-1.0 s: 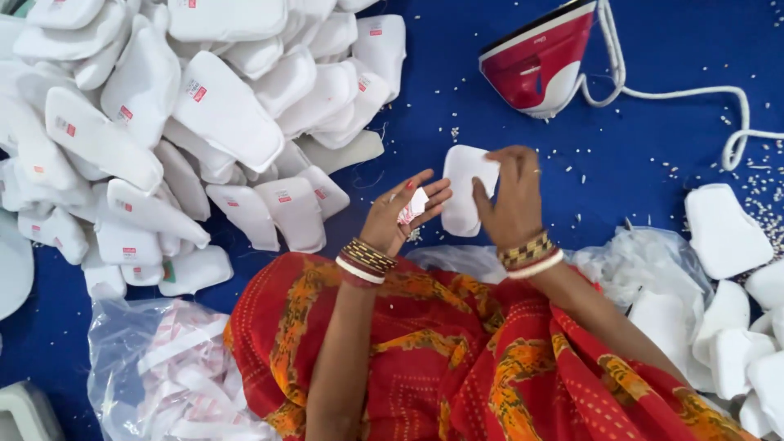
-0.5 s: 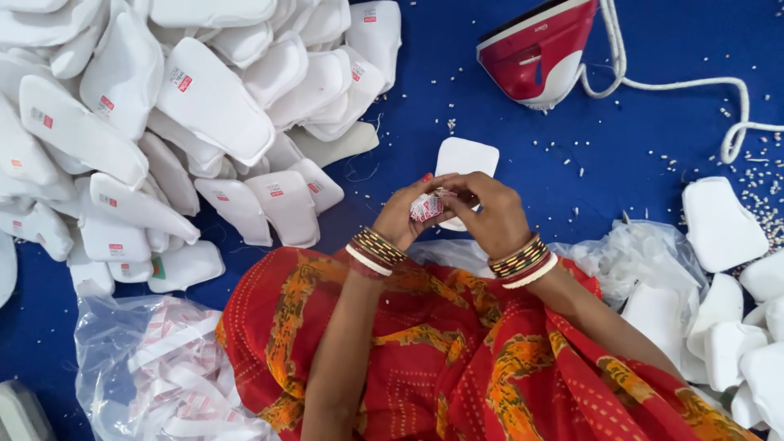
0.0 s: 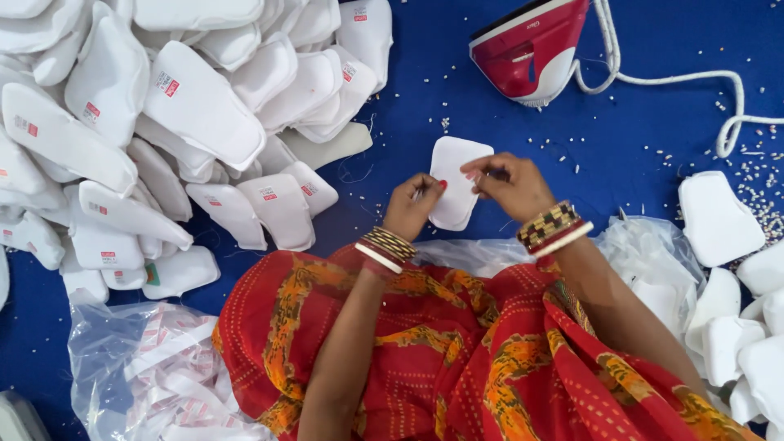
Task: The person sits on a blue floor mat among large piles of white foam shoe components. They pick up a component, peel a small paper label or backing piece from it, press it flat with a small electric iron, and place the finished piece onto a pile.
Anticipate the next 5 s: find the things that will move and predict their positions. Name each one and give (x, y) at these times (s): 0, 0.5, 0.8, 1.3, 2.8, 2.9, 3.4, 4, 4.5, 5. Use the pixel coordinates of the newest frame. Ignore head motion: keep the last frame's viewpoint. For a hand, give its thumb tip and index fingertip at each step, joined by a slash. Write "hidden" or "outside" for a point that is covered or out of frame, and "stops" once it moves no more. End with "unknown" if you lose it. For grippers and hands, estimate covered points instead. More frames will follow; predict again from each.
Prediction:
red and white electric iron: (529, 53) (529, 53) (529, 53) (524, 63) (490, 148) (487, 98) (511, 33) (509, 44) stops
white foam shoe tongue: (720, 218) (720, 218) (720, 218) (720, 218) (720, 218) (720, 218) (720, 218) (724, 207) (562, 152) (483, 173)
strip of red-printed paper labels: hidden hidden hidden hidden hidden hidden (311, 192) (423, 193) (413, 183) (434, 198)
left hand: (441, 185)/(441, 193) (455, 197)/(456, 165) (454, 196)/(456, 156) (455, 194)/(456, 155) (460, 197)/(432, 197) (455, 197)/(430, 198) (312, 169)/(314, 157) (434, 186)/(441, 173) (421, 178)/(421, 167) (452, 188)/(454, 184)
right hand: (474, 177)/(465, 168) (458, 156)/(456, 154) (473, 150)/(476, 138) (513, 78)/(538, 55) (466, 155)/(496, 133) (462, 115)/(498, 91) (500, 77)/(528, 48) (686, 227)/(755, 210) (580, 185)/(576, 172) (473, 188)/(472, 176)

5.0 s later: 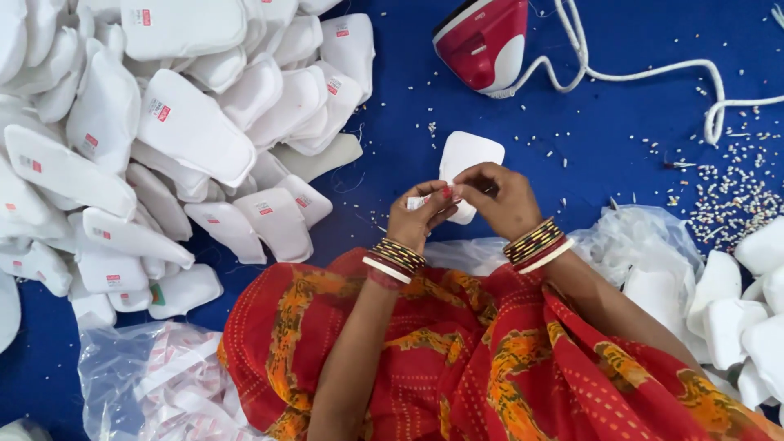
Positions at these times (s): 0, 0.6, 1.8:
red and white electric iron: (484, 45) (484, 45) (500, 130)
left hand: (441, 188)/(443, 185) (466, 197)/(470, 154) (466, 195)/(438, 181)
right hand: (460, 188)/(458, 175) (478, 151)/(483, 145) (475, 138)/(508, 124)

